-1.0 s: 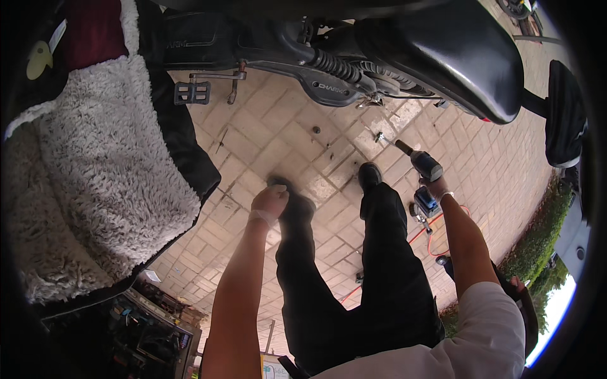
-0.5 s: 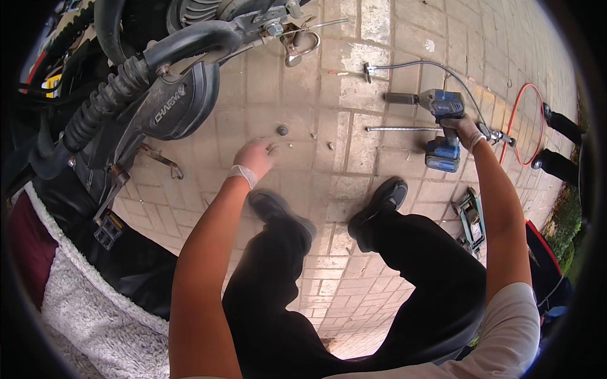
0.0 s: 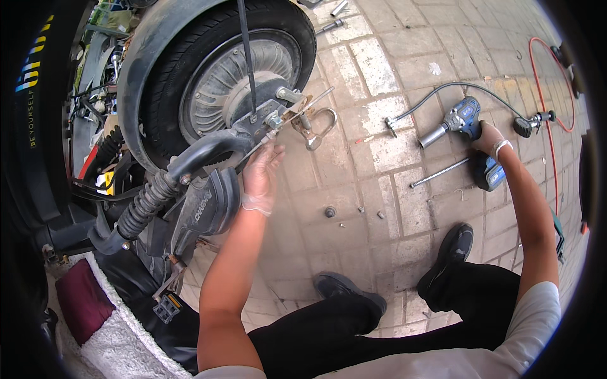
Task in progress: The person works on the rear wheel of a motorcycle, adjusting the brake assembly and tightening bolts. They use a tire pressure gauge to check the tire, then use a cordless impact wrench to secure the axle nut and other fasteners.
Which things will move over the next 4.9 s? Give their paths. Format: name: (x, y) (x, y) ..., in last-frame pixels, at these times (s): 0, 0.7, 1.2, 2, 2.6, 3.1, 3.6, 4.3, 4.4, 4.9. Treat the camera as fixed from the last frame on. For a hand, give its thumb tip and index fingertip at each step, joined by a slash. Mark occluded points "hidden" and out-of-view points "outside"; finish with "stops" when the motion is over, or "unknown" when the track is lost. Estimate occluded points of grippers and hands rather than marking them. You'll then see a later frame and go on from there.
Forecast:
blue cordless impact wrench: (469, 125) (428, 168) (366, 190) (364, 186) (362, 186) (363, 183) (496, 53) (444, 19) (438, 17) (432, 22)
thin metal brake rod: (283, 125) (290, 161) (314, 218) (274, 135) stops
left hand: (266, 147)/(267, 136) (282, 154)/(295, 154) (283, 215)/(306, 207) (216, 143)/(224, 131) (211, 150)/(220, 137) (212, 158)/(222, 144) (238, 214)/(252, 211) unknown
right hand: (475, 141)/(480, 127) (413, 194)/(412, 165) (343, 216)/(343, 193) (340, 208)/(337, 182) (337, 212)/(334, 186) (339, 205)/(339, 188) (490, 86)/(471, 57) (453, 27)/(447, 29) (447, 18)/(444, 23) (336, 8)/(333, 3)

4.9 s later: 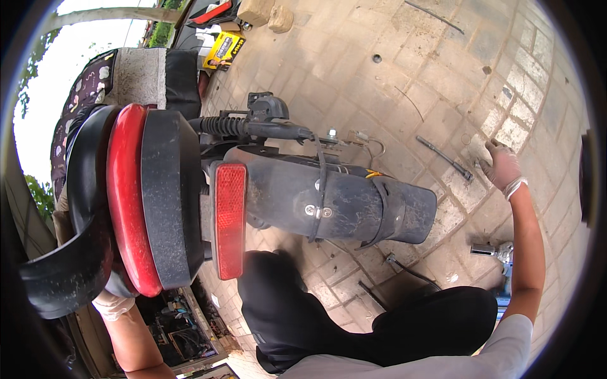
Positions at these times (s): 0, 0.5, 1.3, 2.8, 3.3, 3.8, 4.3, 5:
blue cordless impact wrench: (506, 262) (506, 262) (510, 258) (336, 265) (338, 263) (334, 260) stops
left hand: (63, 241)/(74, 202) (70, 233)/(82, 199) (100, 309)/(80, 271) (325, 237)/(334, 241) (331, 237)/(335, 236) (328, 249)/(332, 244) (330, 247)/(336, 238) (328, 244)/(333, 237)
right hand: (486, 162)/(494, 151) (481, 162)/(494, 159) (513, 235)/(543, 226) (339, 267)/(344, 256) (332, 260)/(332, 250) (337, 254)/(335, 246) (345, 251)/(337, 245) (345, 250)/(337, 243)

